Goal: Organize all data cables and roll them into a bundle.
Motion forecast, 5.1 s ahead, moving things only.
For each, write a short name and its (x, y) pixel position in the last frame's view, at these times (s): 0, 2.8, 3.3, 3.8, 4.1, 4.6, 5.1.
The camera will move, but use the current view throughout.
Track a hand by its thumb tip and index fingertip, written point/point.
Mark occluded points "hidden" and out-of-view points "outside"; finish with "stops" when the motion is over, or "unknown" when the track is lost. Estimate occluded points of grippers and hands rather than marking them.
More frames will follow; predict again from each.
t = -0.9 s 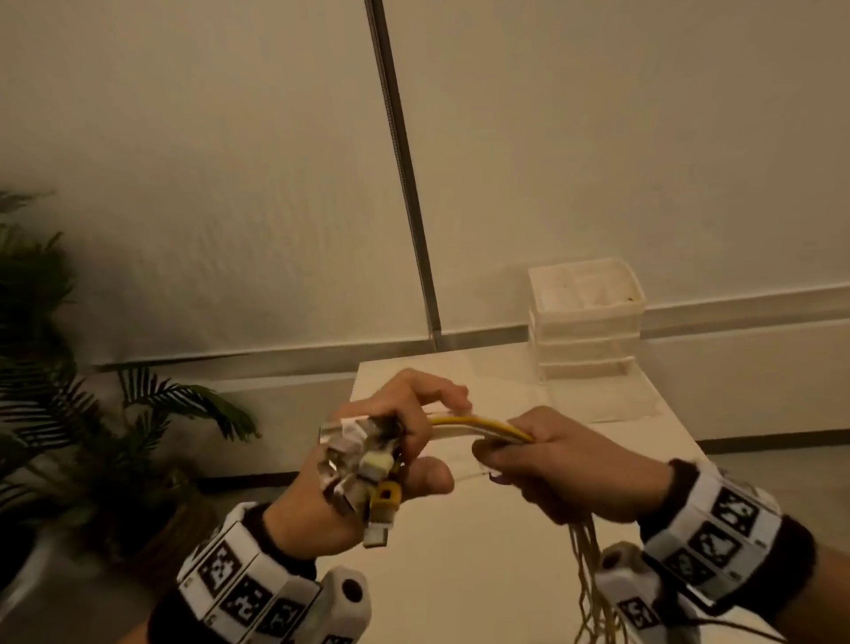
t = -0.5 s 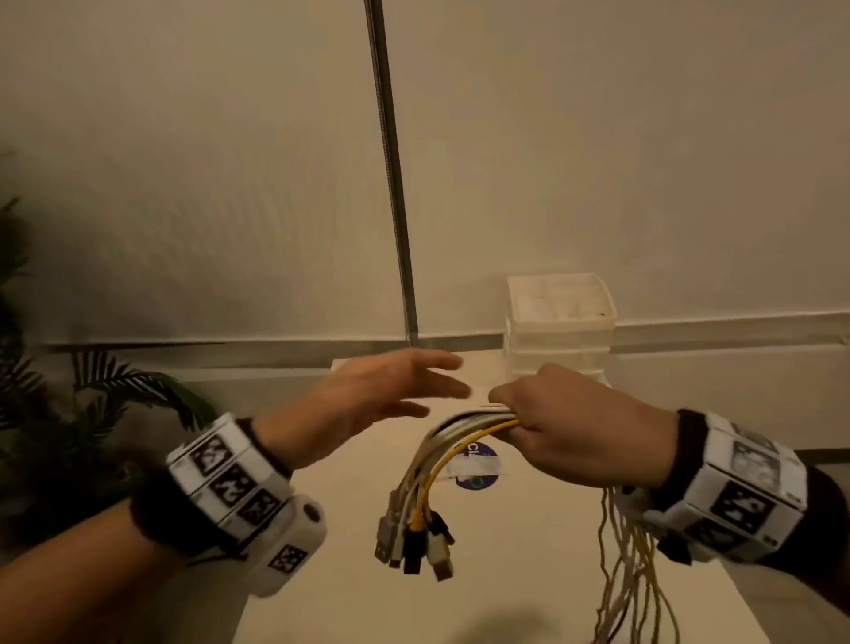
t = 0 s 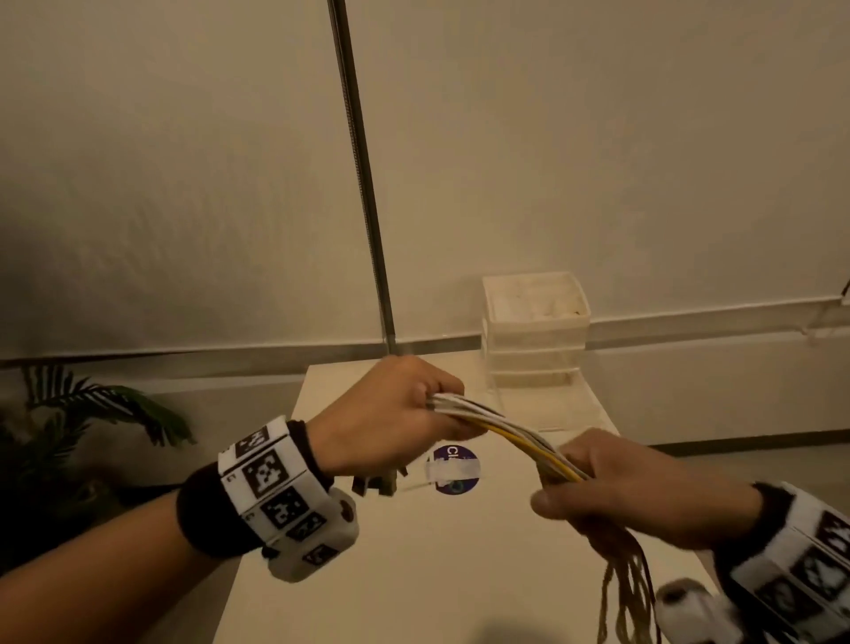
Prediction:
bundle of white, yellow and black data cables: (511, 432) hidden hidden (544, 385) (533, 383) (540, 395) (527, 400)

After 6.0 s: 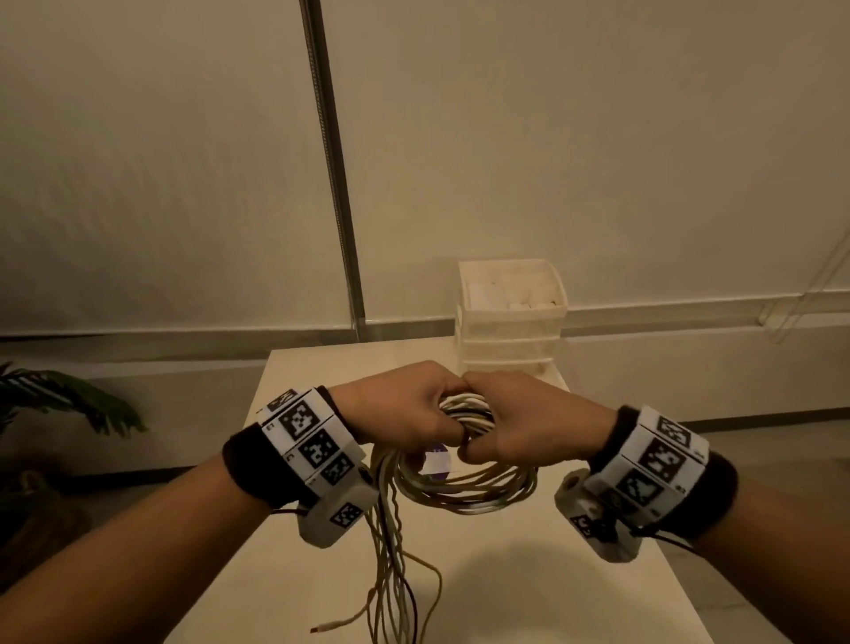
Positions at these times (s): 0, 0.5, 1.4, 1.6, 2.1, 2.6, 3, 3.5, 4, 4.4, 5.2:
bundle of white, yellow and black data cables: (462, 458) (463, 393) (462, 404) (465, 396) (478, 387) (481, 394) (489, 415) (490, 390) (490, 380) (481, 371) (454, 359)
left hand: (465, 435)/(483, 426) (454, 396)/(443, 391) (459, 352)/(468, 361) (460, 389)/(452, 386) (447, 361)/(458, 377) (439, 332)/(449, 371) (475, 359)/(482, 375) (454, 414)/(457, 375) (478, 489)/(489, 419) (462, 485)/(458, 460) (471, 396)/(468, 375)
right hand: (453, 454)/(441, 409) (480, 370)/(479, 367) (469, 357)/(462, 347) (482, 354)/(474, 345) (501, 343)/(500, 333) (494, 358)/(504, 364) (504, 394)/(499, 392) (510, 356)/(531, 352) (524, 337)/(563, 334) (518, 323)/(559, 330) (486, 343)/(521, 364)

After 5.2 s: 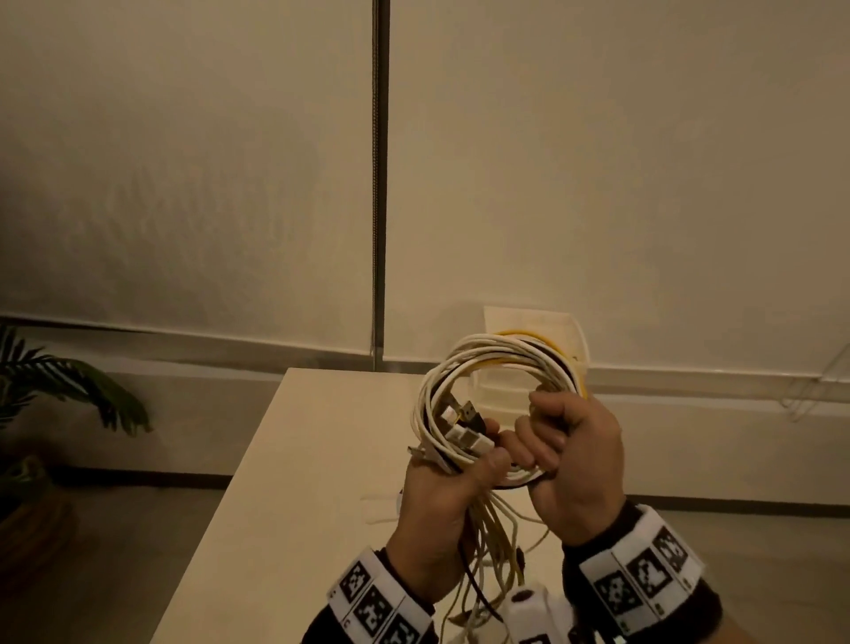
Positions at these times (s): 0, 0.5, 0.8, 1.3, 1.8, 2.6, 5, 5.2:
bundle of white, yellow and black data cables: (495, 412) (489, 435) (511, 495) (493, 521) (487, 524) (495, 479) hidden hidden
left hand: (513, 453)/(504, 429) (478, 422)/(470, 417) (515, 497)/(492, 439) (505, 520)/(497, 455) (497, 506)/(496, 441) (486, 478)/(494, 456) unknown
right hand: (528, 401)/(561, 426) (518, 469)/(509, 459) (507, 480)/(493, 441) (497, 522)/(478, 464) (509, 501)/(498, 452) (501, 444)/(503, 418) unknown

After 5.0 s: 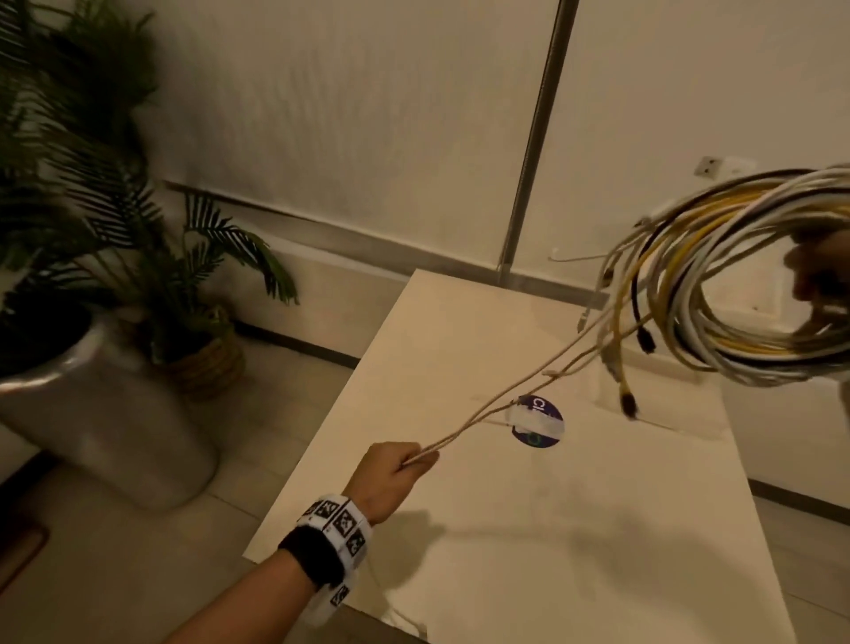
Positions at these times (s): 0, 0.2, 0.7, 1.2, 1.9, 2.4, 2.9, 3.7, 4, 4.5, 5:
bundle of white, yellow and black data cables: hidden hidden (706, 376) (719, 400) (671, 384) (672, 397) (680, 401) (683, 383) (677, 389) (662, 416) (678, 384)

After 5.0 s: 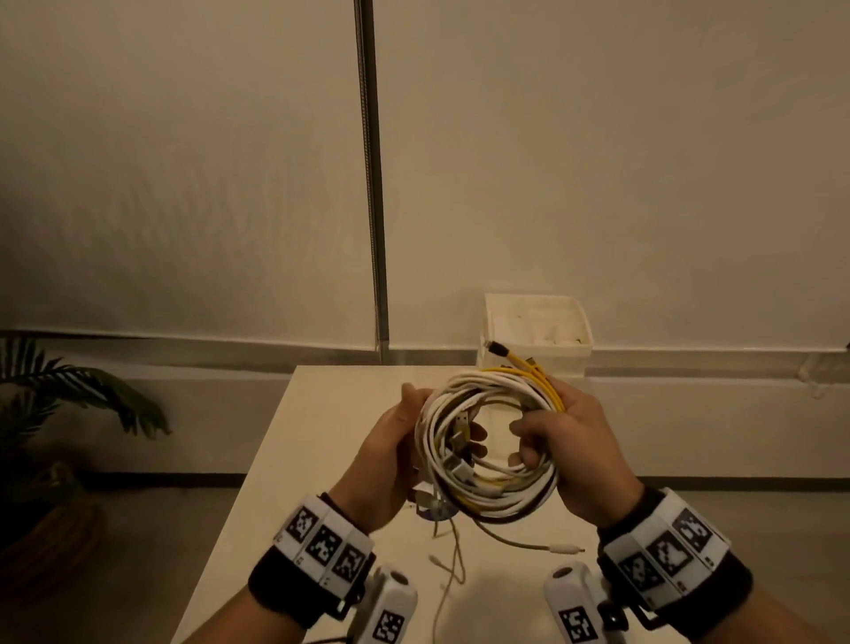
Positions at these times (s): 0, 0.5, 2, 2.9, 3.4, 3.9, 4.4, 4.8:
bundle of white, yellow and black data cables: (489, 444) (512, 413) (493, 441) (493, 436) (488, 434) (475, 461) (472, 482) (482, 435)
left hand: (422, 390)/(470, 405) (403, 441)/(468, 441) (484, 425)/(478, 390) (504, 426)/(512, 388) (510, 429)/(516, 388) (497, 452)/(499, 373) (482, 466)/(496, 332) (477, 382)/(477, 359)
right hand: (518, 427)/(500, 390) (540, 411)/(544, 383) (505, 458)/(498, 432) (506, 442)/(499, 390) (518, 454)/(497, 339) (488, 449)/(471, 379) (471, 464)/(458, 387) (509, 416)/(503, 379)

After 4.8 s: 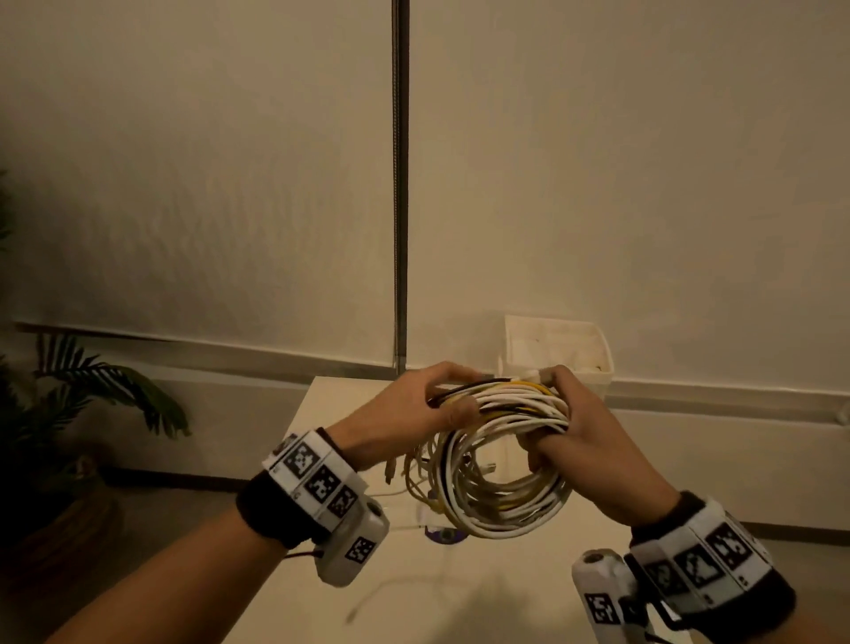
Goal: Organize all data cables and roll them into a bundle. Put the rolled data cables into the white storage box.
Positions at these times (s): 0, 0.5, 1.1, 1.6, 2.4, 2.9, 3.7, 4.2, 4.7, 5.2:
bundle of white, yellow and black data cables: (497, 457) (500, 446) (493, 445) (488, 442) (503, 408) (482, 431) (493, 452) (483, 478) (497, 522) (536, 498)
left hand: (494, 403)/(495, 380) (458, 413)/(489, 404) (464, 414)/(475, 401) (493, 396)/(499, 398) (422, 366)/(463, 371) (392, 362)/(419, 372) (412, 428)/(445, 435) (484, 489)/(525, 388) (487, 498)/(491, 481) (512, 468)/(517, 462)
right hand: (525, 440)/(520, 402) (525, 439)/(525, 407) (510, 467)/(512, 406) (580, 411)/(523, 404) (522, 415)/(515, 400) (491, 445)/(487, 442) (513, 463)/(516, 448) (494, 459)/(488, 436) (504, 497)/(513, 463) (622, 485)/(582, 481)

